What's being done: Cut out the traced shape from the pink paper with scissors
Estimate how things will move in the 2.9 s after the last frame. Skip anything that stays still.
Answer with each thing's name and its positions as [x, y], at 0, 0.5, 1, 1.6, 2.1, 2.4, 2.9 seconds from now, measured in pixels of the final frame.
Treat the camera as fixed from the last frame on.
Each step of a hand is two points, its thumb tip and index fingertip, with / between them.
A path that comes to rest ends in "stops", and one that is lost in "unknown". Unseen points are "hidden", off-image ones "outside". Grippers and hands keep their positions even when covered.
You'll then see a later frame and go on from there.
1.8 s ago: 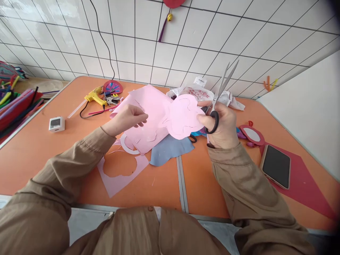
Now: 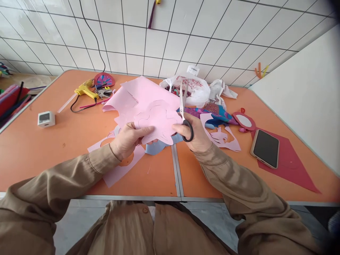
pink paper cutout with traced outline: [158, 123] [152, 125] [153, 127] [150, 126] [145, 123] [148, 126] [149, 128]
black-handled scissors: [183, 117] [175, 130] [177, 132] [180, 129] [185, 153] [177, 157] [170, 154]
left hand: [158, 128]/[156, 130] [154, 130]/[152, 133] [153, 131]/[153, 133] [150, 128]/[149, 130] [143, 122]/[141, 126] [143, 126]/[141, 129] [145, 129]/[143, 130]
right hand: [169, 126]/[171, 122] [164, 140]/[168, 138] [166, 140]/[168, 137] [173, 141]/[168, 132] [191, 166]/[177, 160] [181, 167]/[171, 163] [171, 165]/[164, 161]

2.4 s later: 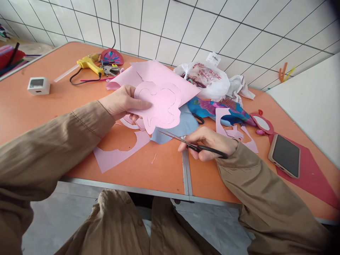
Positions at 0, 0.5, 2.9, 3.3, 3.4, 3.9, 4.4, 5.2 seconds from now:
pink paper cutout with traced outline: [158, 106] [160, 108] [159, 122] [161, 119] [161, 125] [162, 139] [154, 139] [163, 115]
black-handled scissors: [192, 145] [182, 141] [192, 101] [193, 109] [190, 112] [200, 106] [190, 131] [201, 113]
left hand: [153, 106]/[150, 110] [154, 108]/[151, 110] [166, 113]/[155, 117] unknown
right hand: [199, 156]/[180, 153] [186, 152]/[172, 151] [176, 115]/[174, 104] [179, 123]/[177, 109] [180, 126]/[175, 112] [205, 114]/[182, 116] [193, 148]/[180, 143] [183, 121]/[182, 108]

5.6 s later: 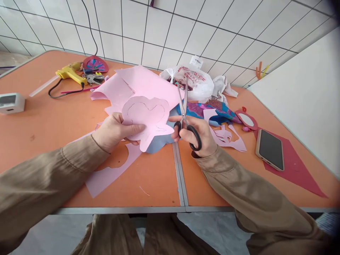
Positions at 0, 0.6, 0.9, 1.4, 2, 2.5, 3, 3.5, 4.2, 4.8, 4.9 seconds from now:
black-handled scissors: [184, 120] [180, 141] stops
left hand: [149, 129]/[143, 130] [145, 129]/[137, 133] [144, 129]/[138, 133] [145, 128]/[137, 133] [143, 130]/[136, 134] [144, 131]/[138, 134] [143, 131]/[138, 133] [144, 131]/[138, 134] [143, 131]/[139, 134] [143, 130]/[135, 133] [142, 130]/[135, 133]
right hand: [175, 130]/[169, 122] [184, 157]/[167, 149] [182, 158]/[167, 148] [182, 153]/[169, 148] [182, 154]/[169, 149] stops

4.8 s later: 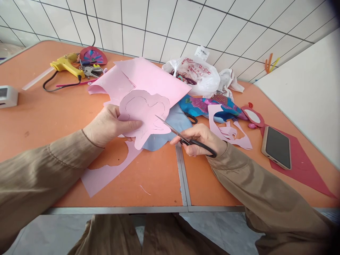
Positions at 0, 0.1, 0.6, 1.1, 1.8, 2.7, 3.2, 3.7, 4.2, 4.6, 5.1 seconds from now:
right hand: [183, 152]/[171, 146] [184, 153]/[171, 146] [184, 153]/[171, 146] [183, 153]/[170, 146] [180, 155]/[172, 146] [179, 154]/[171, 146] [180, 155]/[170, 147] [178, 157]/[170, 148] [179, 158]/[171, 150] [179, 158]/[171, 149] [180, 154]/[172, 149]

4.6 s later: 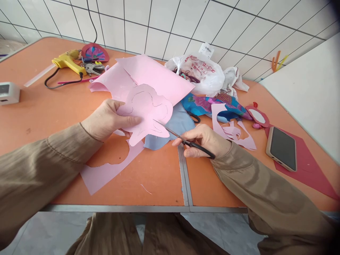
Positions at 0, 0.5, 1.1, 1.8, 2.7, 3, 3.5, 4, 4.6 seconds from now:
pink paper cutout with traced outline: [147, 112] [146, 114] [147, 113] [145, 109] [147, 123] [151, 127] [141, 114] [143, 116] [144, 120]
black-handled scissors: [183, 140] [185, 139] [187, 135] [195, 102] [190, 105] [187, 108] [182, 120] [180, 129] [179, 134]
left hand: [144, 121]/[138, 123] [147, 125]/[138, 128] [147, 121]/[143, 122] [151, 119]/[143, 125] [152, 125]/[151, 116] [156, 131]/[159, 116] [147, 116]/[143, 111] [149, 117]/[143, 112] [149, 122]/[144, 116]
right hand: [181, 157]/[172, 149] [183, 154]/[174, 148] [195, 155]/[176, 146] [173, 113]/[177, 96] [170, 120]/[169, 105] [167, 124]/[165, 112] [197, 131]/[167, 135] [194, 143]/[162, 136] [191, 148]/[164, 145]

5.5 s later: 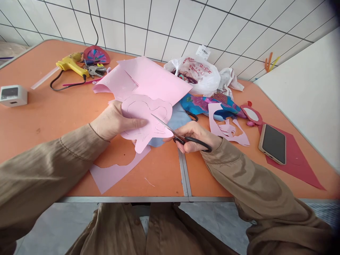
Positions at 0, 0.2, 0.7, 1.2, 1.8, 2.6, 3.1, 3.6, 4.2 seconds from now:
pink paper cutout with traced outline: [146, 120] [146, 120] [145, 119] [143, 119] [143, 120] [144, 119] [146, 122] [151, 122] [153, 126]
black-handled scissors: [176, 135] [176, 136] [175, 136] [175, 136] [176, 134] [175, 135] [178, 131] [180, 128] [180, 127]
right hand: [184, 151]/[164, 144] [181, 152]/[164, 144] [179, 152]/[164, 145] [178, 152]/[164, 145] [180, 150]/[164, 144] [177, 151]/[164, 145] [180, 144]/[164, 138] [184, 138]/[169, 136] [184, 137]/[172, 136]

